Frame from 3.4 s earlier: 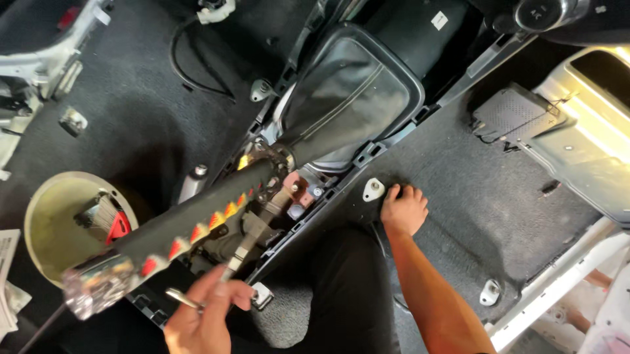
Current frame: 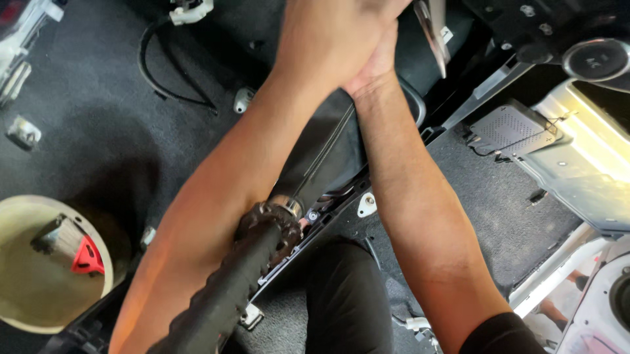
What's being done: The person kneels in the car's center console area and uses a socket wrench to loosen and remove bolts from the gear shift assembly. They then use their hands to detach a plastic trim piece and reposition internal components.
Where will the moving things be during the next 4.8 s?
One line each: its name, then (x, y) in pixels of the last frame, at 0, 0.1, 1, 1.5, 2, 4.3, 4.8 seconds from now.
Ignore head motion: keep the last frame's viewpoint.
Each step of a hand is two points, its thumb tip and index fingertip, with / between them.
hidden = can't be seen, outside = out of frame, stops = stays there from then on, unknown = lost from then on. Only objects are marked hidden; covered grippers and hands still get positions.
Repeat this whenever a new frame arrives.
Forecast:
right hand: outside outside (155, 302)/(130, 256) outside outside (452, 102)/(450, 91) (452, 86)/(466, 73)

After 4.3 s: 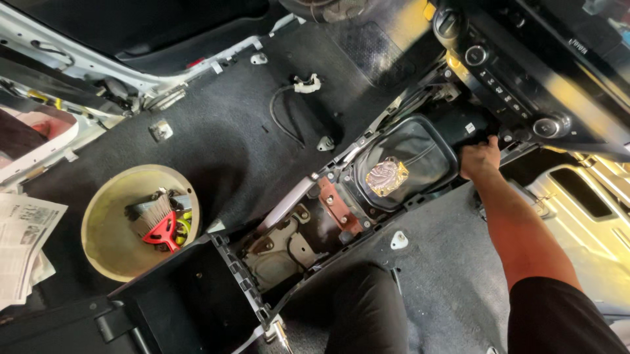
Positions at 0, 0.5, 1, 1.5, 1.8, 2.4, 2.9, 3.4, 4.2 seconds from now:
chrome T-handle socket wrench: hidden hidden hidden (338, 328) (345, 350) (331, 340) (344, 332) (304, 292) (335, 342)
thin metal wrench crossbar: hidden hidden (462, 270) hidden hidden hidden (316, 341) (281, 348) outside
right hand: (469, 169)/(468, 163) (471, 154)/(480, 149) (466, 281)/(467, 283) (335, 327)/(320, 336) (351, 318)/(333, 336) (325, 338)/(306, 343) (354, 314)/(323, 326) (302, 286)/(285, 295) (343, 322)/(327, 333)

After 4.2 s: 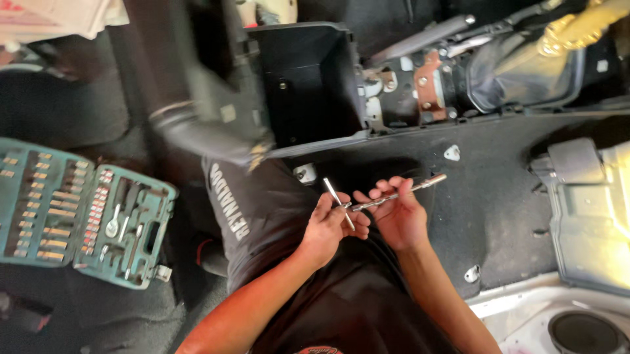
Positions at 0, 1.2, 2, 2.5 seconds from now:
chrome T-handle socket wrench: (392, 196) (404, 193) (534, 48) (532, 34)
left hand: (341, 208)/(347, 201) (385, 211)/(387, 211) (572, 2)/(566, 20) outside/(566, 2)
right hand: (411, 180)/(394, 183) (458, 207)/(446, 205) (477, 222)/(470, 232) (475, 222)/(465, 232)

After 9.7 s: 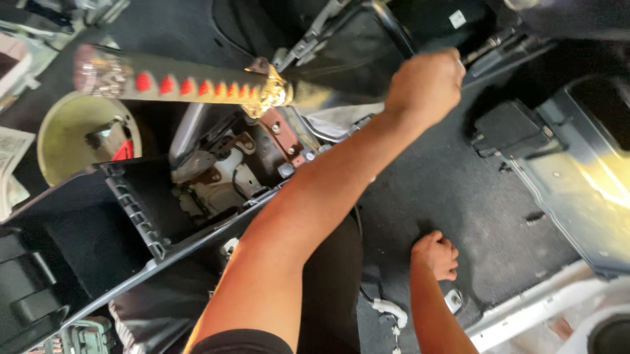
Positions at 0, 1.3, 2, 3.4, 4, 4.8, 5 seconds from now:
chrome T-handle socket wrench: (476, 53) hidden hidden hidden (266, 253) (240, 277) (240, 277)
left hand: (465, 66)/(459, 64) (297, 166)/(298, 161) (253, 136)/(252, 134) (262, 71)/(257, 68) (255, 276)/(255, 274) (191, 232)/(169, 195) (193, 226)/(180, 200)

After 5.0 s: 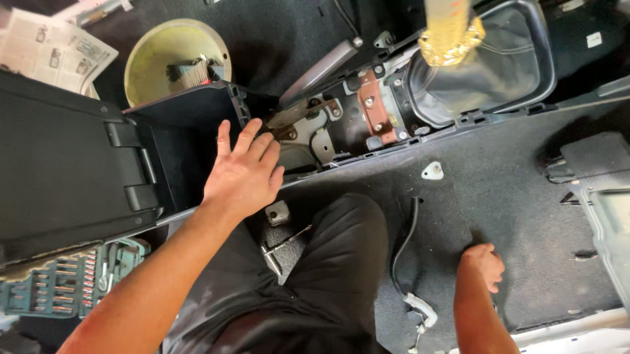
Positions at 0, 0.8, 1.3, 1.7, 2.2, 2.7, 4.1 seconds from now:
left hand: (282, 171)/(274, 145) (284, 175)/(278, 151) (279, 173)/(275, 151) (276, 174)/(270, 157) (272, 180)/(267, 163) (402, 162)/(399, 137) (411, 152)/(402, 148)
right hand: (492, 250)/(486, 256) (509, 252)/(503, 260) (476, 194)/(471, 204) (472, 196)/(466, 203) (465, 199)/(462, 206) (459, 200)/(458, 207) (461, 193)/(459, 202)

